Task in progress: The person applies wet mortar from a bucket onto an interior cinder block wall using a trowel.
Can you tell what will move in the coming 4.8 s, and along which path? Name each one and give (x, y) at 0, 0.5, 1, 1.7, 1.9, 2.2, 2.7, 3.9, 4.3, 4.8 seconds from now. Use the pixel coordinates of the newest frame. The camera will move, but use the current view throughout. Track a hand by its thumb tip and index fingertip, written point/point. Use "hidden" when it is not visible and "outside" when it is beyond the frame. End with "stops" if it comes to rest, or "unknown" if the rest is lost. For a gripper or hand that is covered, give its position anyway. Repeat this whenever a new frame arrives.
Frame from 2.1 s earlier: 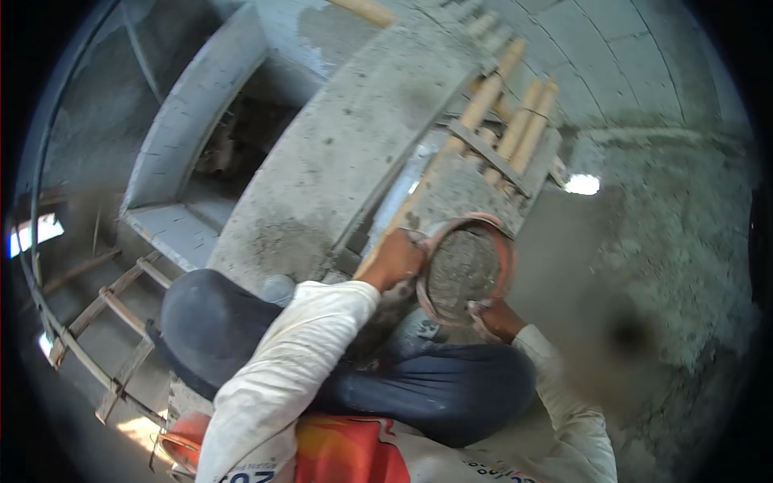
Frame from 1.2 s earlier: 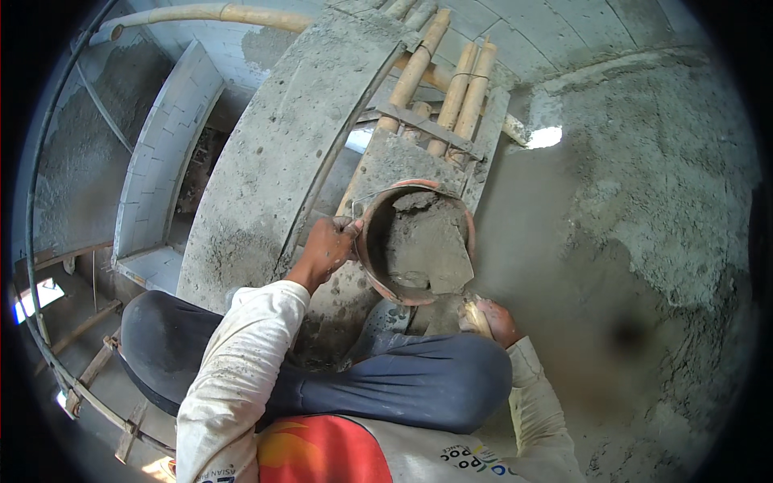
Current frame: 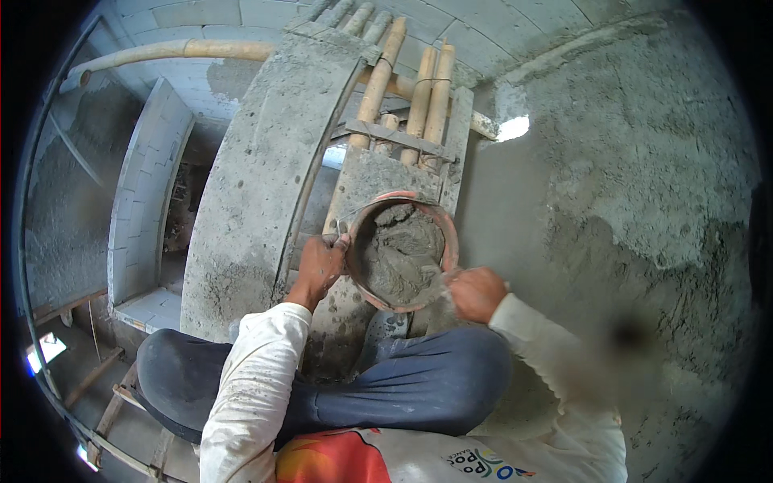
orange bucket of mortar: (402, 252) (401, 248) (411, 248) (419, 250) (413, 248) (407, 248) (395, 249) (398, 250) (391, 254) (391, 254)
wooden-handled steel trowel: (429, 275) (418, 274) (437, 260) (458, 246) (464, 241) (447, 252) (441, 268) (433, 285) (444, 271) (427, 216)
left hand: (344, 236)/(343, 252) (348, 241)/(346, 250) (362, 227)/(358, 222) (369, 228)/(363, 230) (363, 238)/(355, 243) (349, 232)/(345, 247) (335, 229)/(340, 247) (338, 233)/(337, 251) (246, 157)/(238, 144) (144, 142)/(145, 138)
right hand: (451, 295)/(450, 285) (435, 284)/(435, 280) (442, 265)/(446, 255) (471, 263)/(475, 254) (497, 245)/(498, 232) (469, 264)/(477, 262) (447, 287)/(452, 281) (447, 302)/(452, 299) (460, 297)/(461, 300) (441, 241)/(447, 230)

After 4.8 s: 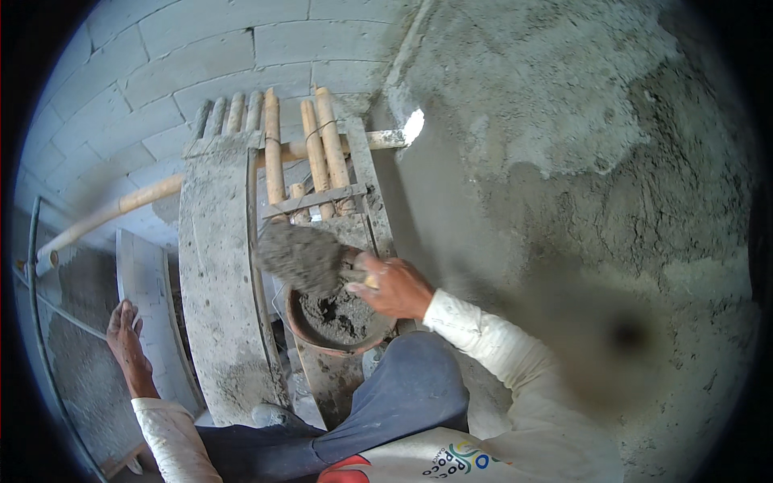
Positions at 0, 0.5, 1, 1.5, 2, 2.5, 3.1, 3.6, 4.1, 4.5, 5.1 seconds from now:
wooden-handled steel trowel: (332, 268) (504, 295) (432, 286) (371, 308) (387, 310) (305, 290) (503, 338) (383, 263) (373, 309) (383, 309) (354, 151)
left hand: (123, 306)/(123, 300) (128, 317)/(131, 311) (152, 295)/(157, 288) (130, 319)/(137, 313) (140, 305)/(150, 302) (143, 304)/(150, 302) (139, 311)/(145, 308) (153, 313)/(160, 307) (150, 317)/(157, 314) (161, 306)/(167, 303) (150, 320)/(156, 322)
right hand: (352, 284)/(359, 269) (511, 312)/(518, 299) (463, 312)/(470, 296) (380, 314)/(387, 304) (399, 320)/(410, 308) (335, 301)/(342, 278) (499, 351)/(501, 351) (421, 278)/(420, 264) (391, 322)/(399, 307) (396, 321)/(411, 309) (374, 167)/(370, 178)

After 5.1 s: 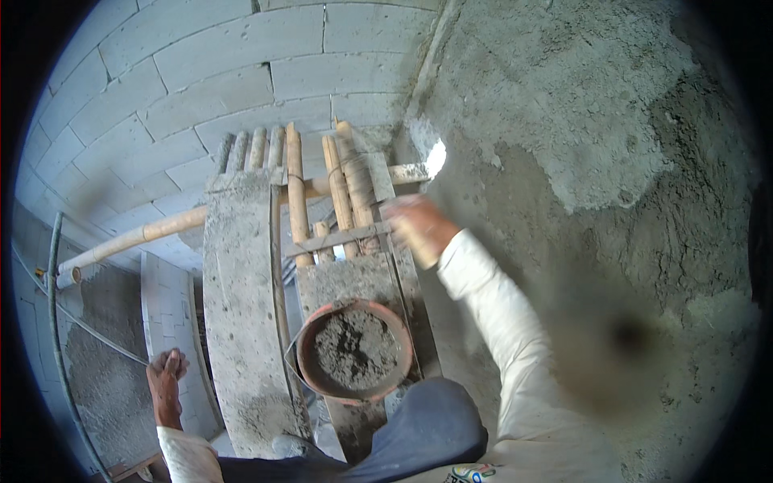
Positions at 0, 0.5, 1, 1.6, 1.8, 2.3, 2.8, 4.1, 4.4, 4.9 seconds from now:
wooden-handled steel trowel: (374, 193) (477, 325) (373, 320) (395, 360) (399, 359) (318, 329) (548, 372) (490, 278) (384, 360) (376, 315)
left hand: (173, 351)/(179, 353) (180, 340)/(185, 341) (178, 350)/(184, 346) (175, 350)/(181, 344) (173, 348)/(179, 343) (177, 344)/(182, 340) (187, 348)/(190, 346) (227, 321)/(225, 316) (254, 308)/(253, 310) (399, 347)/(395, 346)
right hand: (396, 209)/(392, 220) (491, 348)/(489, 347) (399, 330)/(397, 319) (403, 375)/(410, 358) (413, 374)/(421, 357) (350, 352)/(359, 328) (543, 391)/(543, 390) (469, 277)/(470, 268) (374, 343)/(373, 353) (362, 319)/(368, 328)

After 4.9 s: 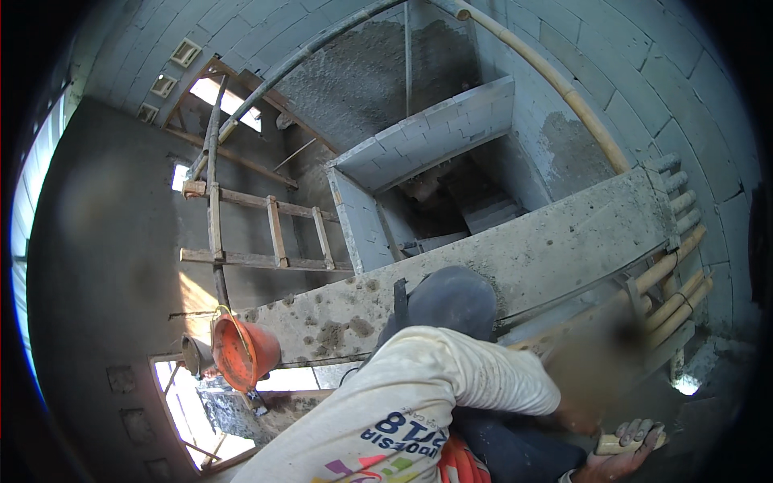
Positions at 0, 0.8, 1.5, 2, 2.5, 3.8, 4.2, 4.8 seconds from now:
orange bucket of mortar: (580, 380) (580, 380) (580, 380) (580, 380) (580, 380) (580, 380) (580, 380) (558, 371)
wooden-handled steel trowel: (652, 440) (642, 433) (658, 429) (640, 418) (649, 422) (651, 415) (683, 405) (686, 398)
left hand: (594, 435)/(588, 427) (578, 441)/(577, 434) (583, 434)/(571, 434) (579, 432)/(587, 426) (577, 443)/(589, 437) (576, 429)/(581, 424) (602, 360)/(600, 357) (514, 389)/(528, 381)
right hand: (652, 432)/(639, 431) (640, 429)/(646, 415) (605, 443)/(641, 421) (633, 422)/(629, 412) (607, 444)/(645, 427) (644, 415)/(628, 418) (635, 426)/(635, 416) (640, 413)/(640, 407)

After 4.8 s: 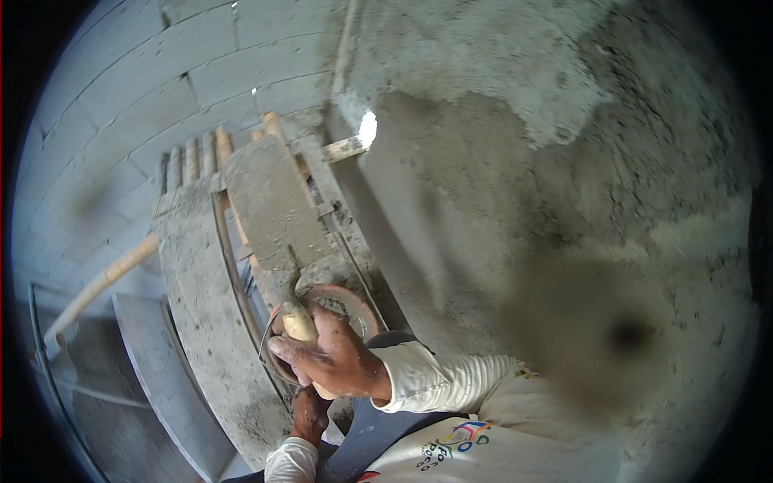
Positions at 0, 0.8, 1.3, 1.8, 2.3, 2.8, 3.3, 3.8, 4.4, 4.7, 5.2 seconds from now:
orange bucket of mortar: (326, 332) (309, 311) (306, 301) (285, 358) hidden hidden hidden hidden hidden hidden hidden
wooden-handled steel trowel: (280, 235) (316, 209) (312, 210) (345, 202) hidden hidden hidden hidden hidden (657, 183) hidden
left hand: (336, 394)/(329, 377) (283, 332)/(271, 315) (288, 327)/(296, 329) (260, 393)/(245, 355) unknown
right hand: (276, 344)/(281, 329) (294, 293)/(302, 287) (287, 282)/(298, 280) (335, 281)/(353, 254) unknown

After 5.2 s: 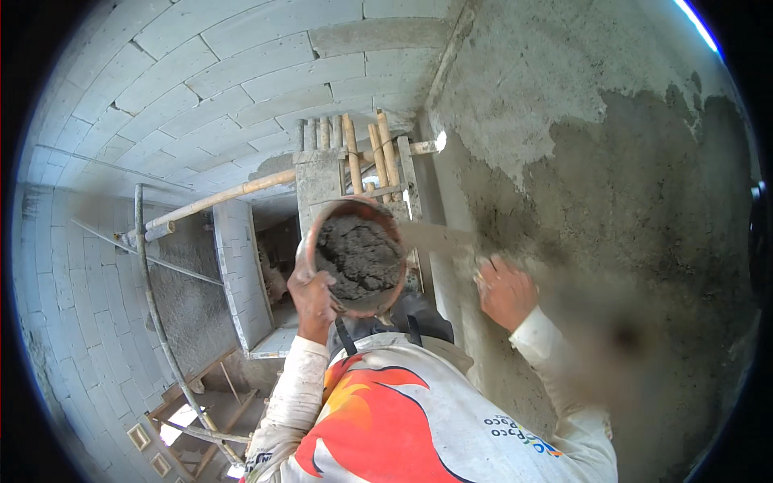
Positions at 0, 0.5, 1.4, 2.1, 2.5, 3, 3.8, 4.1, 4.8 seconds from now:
orange bucket of mortar: (356, 257) (354, 264) (286, 294) (364, 250) (392, 238) (354, 250) (296, 277) (289, 287) (395, 248)
wooden-handled steel trowel: (453, 244) (386, 295) (389, 239) (468, 255) (430, 232) (375, 283) (330, 249) (541, 180) (433, 223)
left hand: (329, 280)/(318, 250) (334, 288)/(322, 248) (261, 321)/(253, 312) (323, 267)/(317, 243) (363, 255)/(360, 212) (334, 276)/(323, 232) (274, 300)/(264, 278) (264, 320)/(255, 298) (361, 270)/(356, 218)
right hand: (484, 279)/(487, 268) (392, 310)/(401, 300) (406, 254)/(402, 261) (491, 293)/(496, 280) (462, 276)/(463, 267) (383, 302)/(394, 293) (356, 273)/(366, 263) (541, 202)/(539, 212) (452, 267)/(452, 248)

